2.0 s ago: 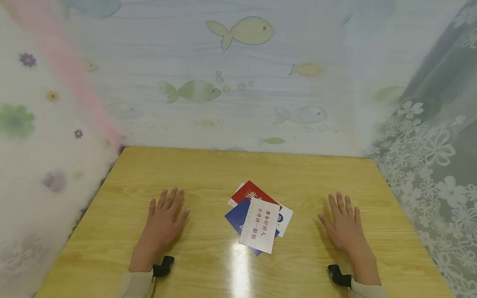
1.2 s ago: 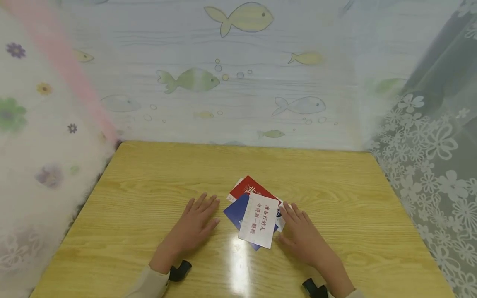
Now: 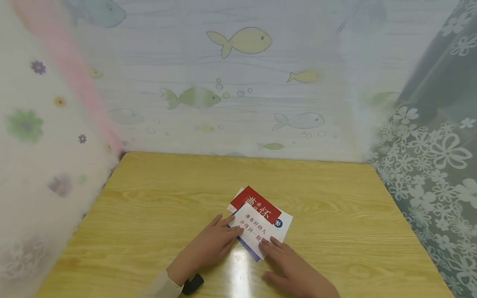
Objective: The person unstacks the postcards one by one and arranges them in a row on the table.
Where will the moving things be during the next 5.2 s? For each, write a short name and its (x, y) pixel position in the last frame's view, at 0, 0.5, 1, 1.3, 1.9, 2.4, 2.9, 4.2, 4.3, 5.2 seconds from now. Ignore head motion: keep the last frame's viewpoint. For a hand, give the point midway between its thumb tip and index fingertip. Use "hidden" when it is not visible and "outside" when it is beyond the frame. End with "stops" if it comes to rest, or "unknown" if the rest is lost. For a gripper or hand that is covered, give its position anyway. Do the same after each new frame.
pale pink postcard with two lines of red text: (254, 231) (249, 237) (249, 239) (249, 240) (249, 241) (249, 240) (250, 239) (239, 214) (237, 210) (222, 183)
left hand: (238, 235) (234, 236) (228, 236) (227, 240) (228, 241) (226, 241) (225, 240) (214, 214) (212, 210) (200, 183)
right hand: (259, 258) (262, 254) (269, 236) (268, 239) (267, 241) (267, 240) (269, 239) (260, 214) (256, 210) (239, 183)

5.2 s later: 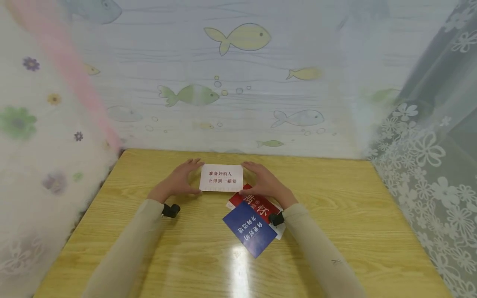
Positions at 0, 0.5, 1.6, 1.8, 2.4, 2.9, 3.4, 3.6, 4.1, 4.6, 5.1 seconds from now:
pale pink postcard with two lines of red text: (221, 178) (216, 172) (215, 168) stops
blue postcard with white text: (250, 229) (250, 229) (250, 229) (250, 229) (250, 229) (250, 229) (250, 229) (250, 228) (249, 245) (244, 246) (241, 248)
left hand: (201, 177) (198, 172) (197, 167) (197, 167) (197, 168) (199, 170) (231, 208) (238, 218) (234, 235) (232, 235) (225, 241)
right hand: (238, 178) (233, 173) (232, 168) (231, 168) (232, 168) (233, 165) (247, 204) (256, 225) (265, 240) (257, 253) (259, 253)

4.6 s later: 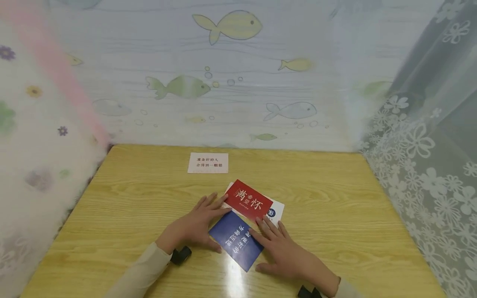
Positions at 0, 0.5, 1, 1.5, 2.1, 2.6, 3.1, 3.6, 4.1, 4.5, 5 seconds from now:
blue postcard with white text: (237, 240) (234, 243) (233, 244) (234, 245) (233, 245) (233, 241) (229, 227) (220, 215) (204, 199) (190, 185) (177, 171)
left hand: (225, 230) (218, 236) (217, 240) (215, 242) (214, 242) (213, 240) (207, 226) (196, 215) (181, 200) (170, 187) (157, 172)
right hand: (250, 247) (251, 248) (252, 247) (253, 248) (249, 247) (250, 243) (250, 230) (241, 216) (223, 200) (209, 185) (193, 171)

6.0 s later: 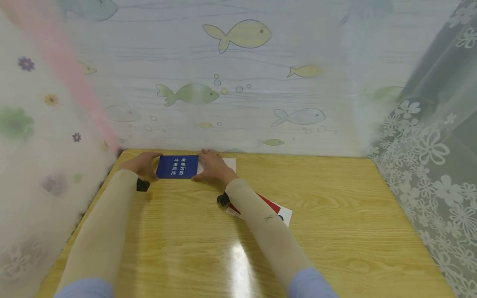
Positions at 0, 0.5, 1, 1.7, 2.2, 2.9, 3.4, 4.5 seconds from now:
red postcard with white characters: (255, 206) (255, 206) (255, 206) (255, 206) (255, 206) (254, 209) (252, 217) (247, 235)
pink GOOD LUCK postcard: (250, 209) (250, 209) (250, 209) (250, 209) (250, 209) (251, 211) (248, 219) (244, 233)
white postcard with blue circle: (267, 211) (267, 211) (267, 211) (267, 211) (266, 213) (266, 216) (263, 221) (259, 230)
left hand: (158, 167) (160, 167) (159, 168) (159, 168) (162, 169) (228, 204) (234, 222) (227, 229)
right hand: (193, 166) (192, 167) (192, 168) (192, 167) (203, 160) (268, 212) (267, 225) (262, 236)

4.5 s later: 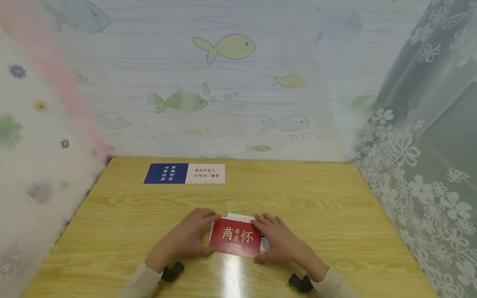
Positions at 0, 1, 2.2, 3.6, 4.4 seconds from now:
red postcard with white characters: (236, 238) (235, 235) (240, 230) (249, 192) (244, 175)
left hand: (216, 232) (214, 233) (217, 229) (228, 191) (227, 174)
right hand: (250, 238) (253, 237) (260, 232) (267, 193) (260, 175)

